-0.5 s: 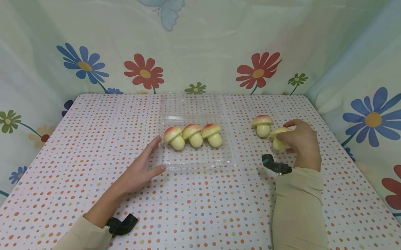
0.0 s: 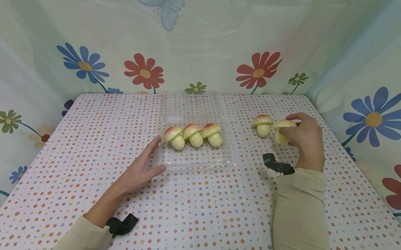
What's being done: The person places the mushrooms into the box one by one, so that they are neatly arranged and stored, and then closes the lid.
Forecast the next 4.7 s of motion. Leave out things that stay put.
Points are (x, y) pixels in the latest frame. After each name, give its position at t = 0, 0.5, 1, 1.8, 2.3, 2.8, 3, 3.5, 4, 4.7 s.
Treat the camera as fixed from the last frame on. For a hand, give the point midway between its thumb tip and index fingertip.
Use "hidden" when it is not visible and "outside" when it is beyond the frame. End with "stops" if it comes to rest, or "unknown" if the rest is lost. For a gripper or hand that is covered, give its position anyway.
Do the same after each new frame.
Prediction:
yellow toy mushroom with red-tipped cap: (283, 131) (279, 123) (267, 118) (245, 119) (230, 123) (214, 128) (209, 131) (195, 140) (189, 148) (186, 152)
right hand: (294, 125) (289, 116) (277, 112) (252, 114) (236, 118) (222, 124) (216, 127) (200, 137) (195, 146) (194, 152)

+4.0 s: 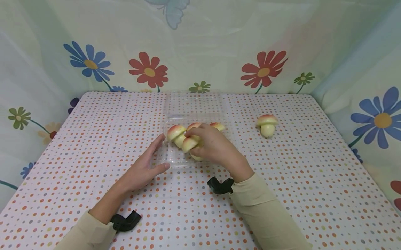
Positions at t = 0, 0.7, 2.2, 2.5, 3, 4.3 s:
right hand: (198, 145) (197, 151) (206, 133) (212, 128) (229, 117) (274, 110)

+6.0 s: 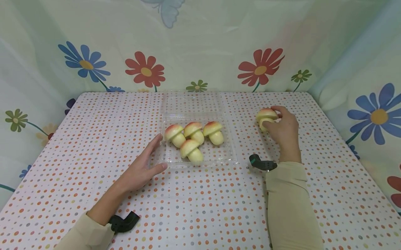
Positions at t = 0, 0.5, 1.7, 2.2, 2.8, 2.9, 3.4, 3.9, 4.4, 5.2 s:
yellow toy mushroom with red-tipped cap: (266, 119) (261, 113) (238, 114) (227, 122) (215, 136) (213, 138) (210, 145) (206, 148) (208, 148) (210, 149)
right hand: (278, 114) (271, 109) (247, 112) (235, 121) (222, 135) (221, 138) (219, 144) (217, 146) (219, 144) (241, 120)

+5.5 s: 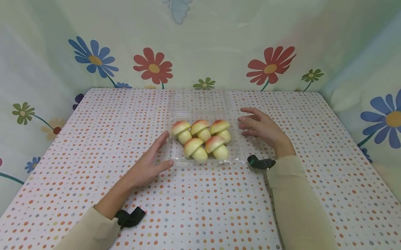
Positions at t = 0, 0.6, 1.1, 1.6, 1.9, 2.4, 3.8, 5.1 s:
right hand: (249, 114) (247, 109) (242, 111) (240, 111) (241, 109) (242, 109) (248, 112) (248, 135)

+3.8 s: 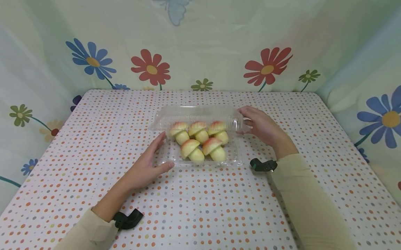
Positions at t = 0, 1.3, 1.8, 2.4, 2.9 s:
left hand: (178, 147) (169, 145) (171, 148) (171, 153) (171, 152)
right hand: (246, 112) (246, 136) (248, 140) (243, 148) (243, 149)

